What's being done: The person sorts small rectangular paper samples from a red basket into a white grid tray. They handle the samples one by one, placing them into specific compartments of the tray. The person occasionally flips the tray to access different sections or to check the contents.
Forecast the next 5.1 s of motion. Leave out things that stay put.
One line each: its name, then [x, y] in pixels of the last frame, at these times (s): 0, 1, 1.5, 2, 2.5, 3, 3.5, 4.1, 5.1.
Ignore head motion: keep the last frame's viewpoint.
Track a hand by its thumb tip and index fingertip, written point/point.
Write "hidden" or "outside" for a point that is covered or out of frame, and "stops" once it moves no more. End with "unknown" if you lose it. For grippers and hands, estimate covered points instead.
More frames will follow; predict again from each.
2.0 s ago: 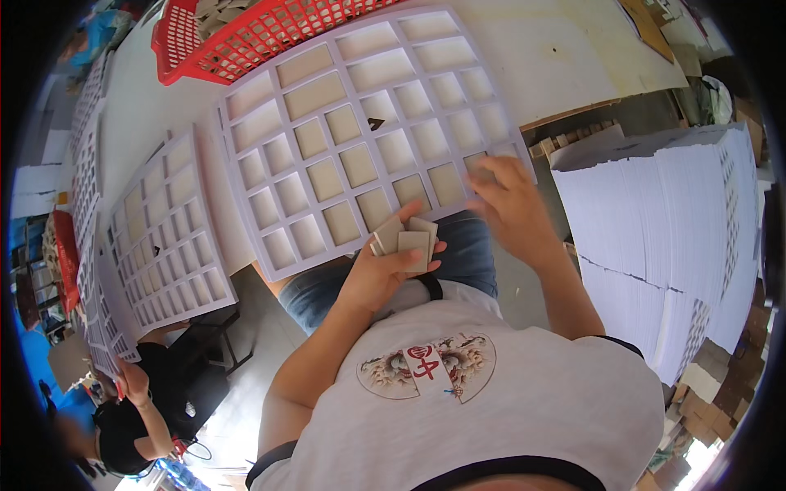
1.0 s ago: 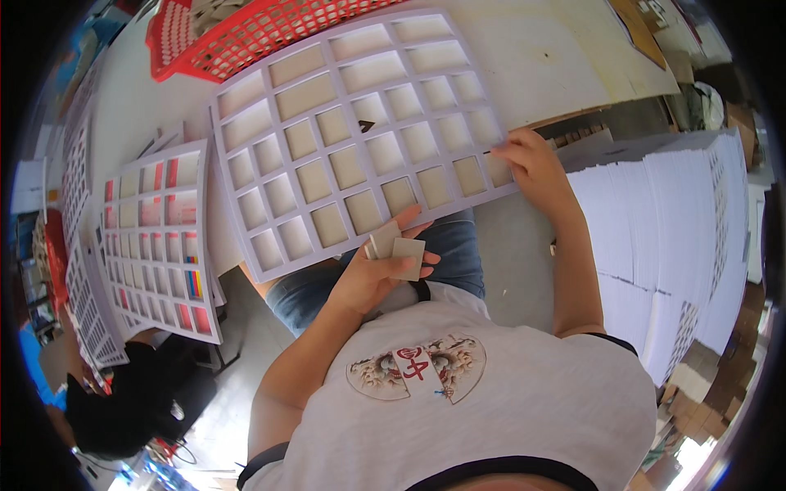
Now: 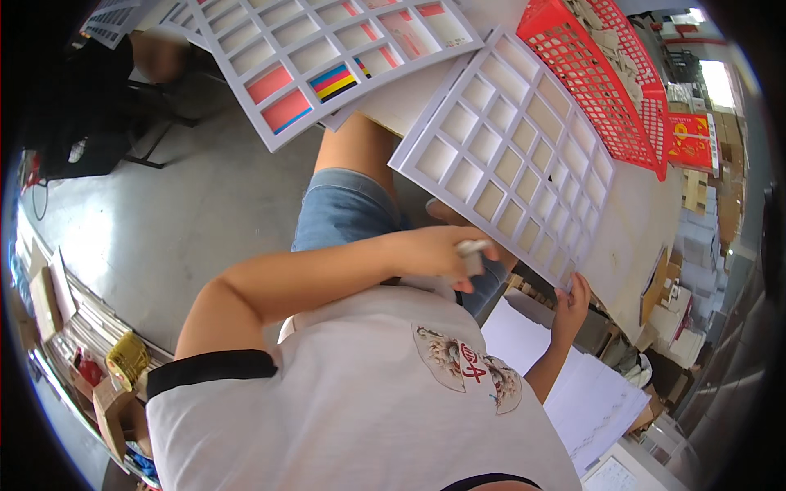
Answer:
white grid tray with pink patches: [325, 37] [327, 11] [473, 140] [509, 167] stops
small bunch of grey cards: [472, 255] [237, 163] [349, 200] [475, 221] [427, 164] [456, 211] hidden hidden hidden
grey rectangular card: hidden hidden hidden [487, 235] [491, 220] stops
grey rectangular card: hidden hidden hidden hidden hidden [501, 227] [508, 240] stops
left hand: [465, 283]/[492, 262] [257, 194]/[276, 105] [369, 225]/[393, 162] [486, 242]/[502, 197] [451, 161]/[441, 137] [473, 218]/[473, 198] [463, 195]/[484, 180] [423, 232]/[457, 207] [432, 236]/[459, 219]
right hand: [561, 290]/[572, 276] [496, 191]/[494, 149] [587, 248]/[586, 223] [502, 243]/[507, 221] [504, 223]/[507, 214] [513, 231]/[519, 219] [518, 242]/[522, 233] [544, 239]/[557, 219] [566, 44]/[568, 21]

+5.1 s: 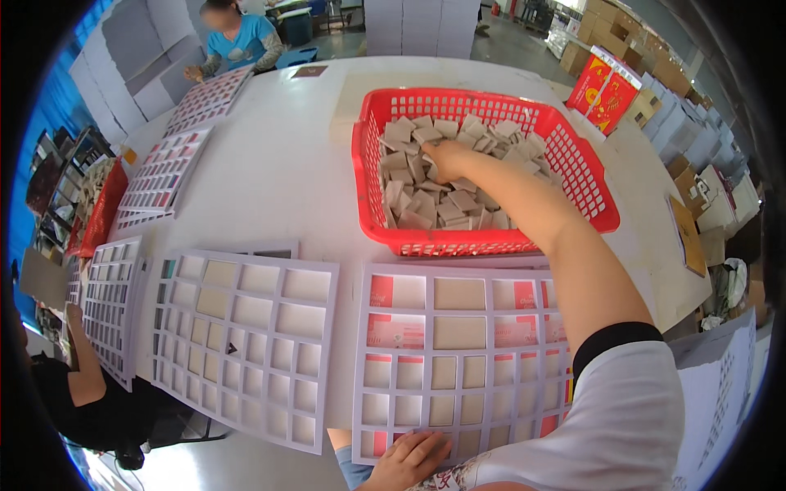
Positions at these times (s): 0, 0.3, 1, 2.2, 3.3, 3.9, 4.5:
handful of grey cards: hidden [443, 156] [482, 269] [495, 409] [509, 427] [503, 417] [523, 441]
grey rectangular card: hidden hidden hidden [559, 425] [544, 442] stops
grey rectangular card: hidden hidden hidden hidden [562, 397] [541, 424] hidden
left hand: [435, 466]/[447, 446] [435, 467]/[446, 449] [501, 314]/[459, 227] [512, 405]/[500, 385] [530, 426]/[520, 403] [524, 414]/[510, 391] [537, 438]/[532, 417]
right hand: [444, 178]/[428, 149] [448, 166]/[437, 153] [470, 297]/[462, 258] [548, 417]/[549, 396] [576, 402]/[574, 392] [551, 428]/[549, 424] [545, 456]/[551, 433]

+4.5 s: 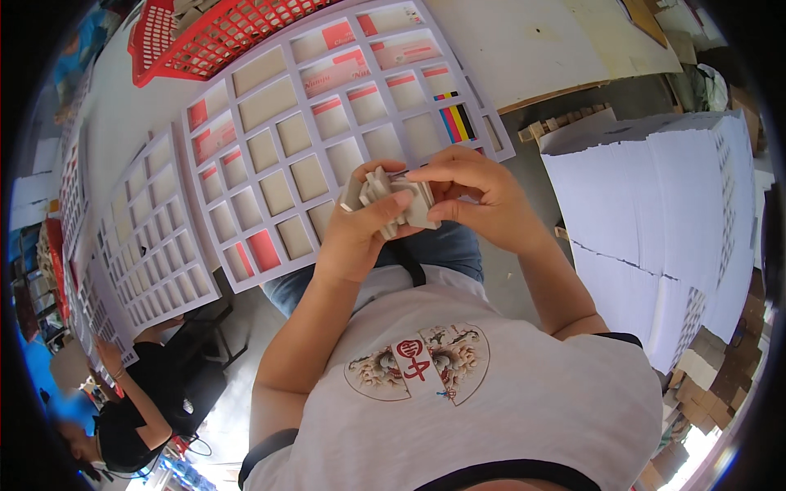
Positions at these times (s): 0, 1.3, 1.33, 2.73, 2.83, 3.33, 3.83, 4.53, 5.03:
white grid tray with blue marks: hidden [152, 281] [152, 281] [326, 139] [333, 125] [326, 124] stops
handful of grey cards: [391, 203] [434, 217] [435, 222] [218, 347] [229, 326] [278, 304] [296, 303] [301, 286] [319, 273]
grey rectangular card: hidden hidden hidden hidden hidden [297, 301] [292, 208] [294, 222] [294, 222]
grey rectangular card: hidden hidden hidden hidden hidden hidden hidden [315, 283] [322, 207]
left hand: [401, 192]/[400, 168] [454, 246]/[453, 218] [446, 250]/[446, 222] [226, 361]/[216, 313] [239, 337]/[231, 288] [289, 311]/[283, 267] [303, 303]/[309, 260] [304, 284]/[313, 247] [334, 277]/[339, 241]
right hand: [431, 221]/[418, 179] [490, 180]/[481, 158] [491, 181]/[482, 157] [508, 136]/[483, 105] [520, 121]/[495, 95] [434, 149]/[423, 117] [306, 195]/[295, 186] [323, 265]/[306, 252] [328, 185]/[316, 181]

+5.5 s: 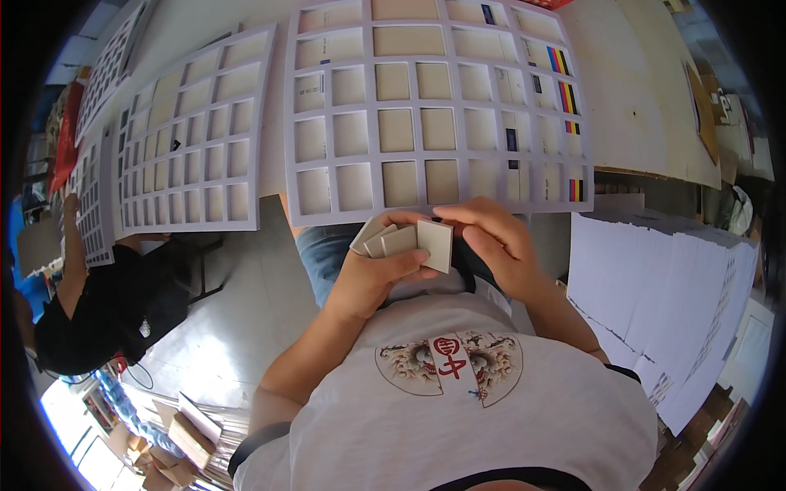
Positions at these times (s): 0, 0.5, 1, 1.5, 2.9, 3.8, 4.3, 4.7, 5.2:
handful of grey cards: [395, 242] [428, 235] [434, 238] [458, 239] [458, 220] [482, 222] [466, 223] [326, 207] [286, 256]
grey rectangular card: [435, 245] [482, 180] stops
grey rectangular card: hidden hidden hidden [483, 239] [517, 182] stops
grey rectangular card: hidden hidden hidden hidden [490, 236] [543, 183] [543, 182] [543, 182] hidden
grey rectangular card: hidden hidden hidden hidden hidden [491, 229] [606, 166] [569, 184] hidden
left hand: [426, 253]/[424, 220] [451, 253]/[455, 215] [459, 246]/[461, 205] [468, 254]/[485, 233] [482, 233]/[484, 221] [496, 223]/[502, 213] [487, 221]/[488, 219] [329, 192]/[339, 174] [207, 238]/[215, 244]
right hand: [456, 240]/[443, 214] [493, 175]/[489, 160] [477, 245]/[477, 221] [498, 235]/[497, 216] [516, 236]/[515, 216] [557, 202]/[557, 185] [608, 179]/[611, 159] [578, 192]/[575, 168] [534, 184]/[532, 169]

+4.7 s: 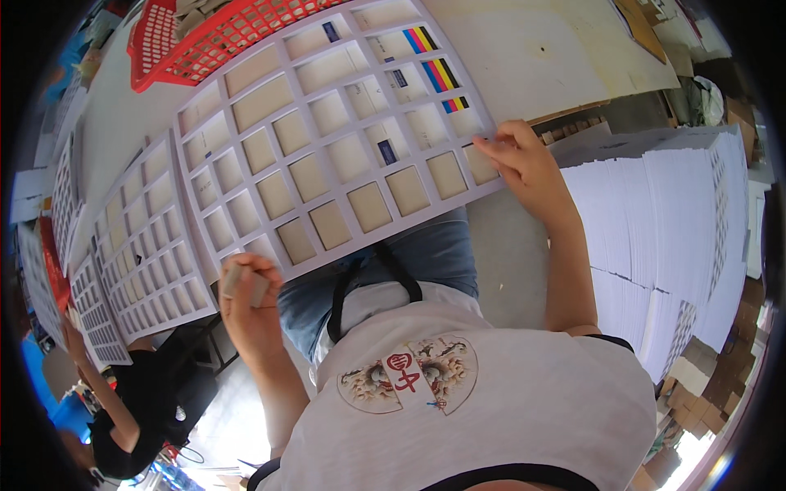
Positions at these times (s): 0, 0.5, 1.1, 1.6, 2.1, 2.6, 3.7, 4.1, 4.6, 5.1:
white grid tray with black triangle: [147, 245] [153, 253] [168, 267] [346, 136] stops
handful of grey cards: [243, 286] [235, 331] [230, 373] [177, 351] hidden hidden hidden hidden hidden hidden
handful of grey cards: hidden hidden hidden hidden hidden outside outside [176, 50] [242, 160] [250, 258]
left hand: [240, 275]/[246, 254] [191, 326]/[199, 328] [228, 365]/[238, 354] [181, 347]/[177, 319] [167, 32]/[160, 12] [181, 29]/[172, 17] [165, 2]/outside [157, 33]/[173, 17] [246, 168]/[232, 119] [254, 270]/[239, 222]
right hand: [495, 166]/[480, 144] [413, 193]/[404, 179] [198, 268]/[188, 226] [529, 143]/[504, 99] outside outside outside [201, 55]/[146, 31] [247, 119]/[234, 95] [309, 139]/[297, 112]

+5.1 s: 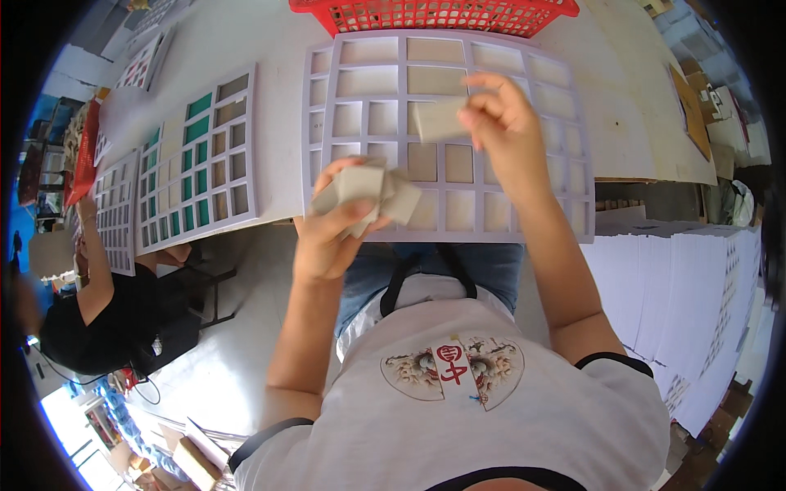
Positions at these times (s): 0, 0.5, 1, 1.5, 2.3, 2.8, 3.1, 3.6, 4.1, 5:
handful of grey cards: [366, 196] [399, 273] [402, 277] [420, 264] [431, 272] [444, 267] [448, 270] [452, 267] [449, 265] [485, 271]
grey rectangular card: [440, 119] [423, 208] stops
grey rectangular card: hidden hidden hidden [471, 191] [458, 207] stops
grey rectangular card: hidden hidden hidden hidden hidden hidden [458, 265] [467, 243] [492, 215] [490, 211]
grey rectangular card: hidden hidden hidden hidden hidden hidden hidden hidden [459, 242] [523, 217]
left hand: [371, 206]/[363, 163] [401, 286]/[401, 243] [400, 294]/[399, 243] [425, 285]/[425, 232] [433, 278]/[437, 240] [445, 271]/[452, 238] [454, 277]/[456, 240] [463, 265]/[462, 240] [456, 253]/[460, 241] [501, 270]/[495, 233]
right hand: [461, 121]/[458, 96] [429, 193]/[429, 190] [449, 260]/[443, 242] [495, 181]/[484, 166] [454, 258]/[444, 235] [461, 255]/[455, 233] [476, 250]/[475, 227] [483, 224]/[482, 208] [498, 209]/[489, 198] [525, 206]/[520, 198]

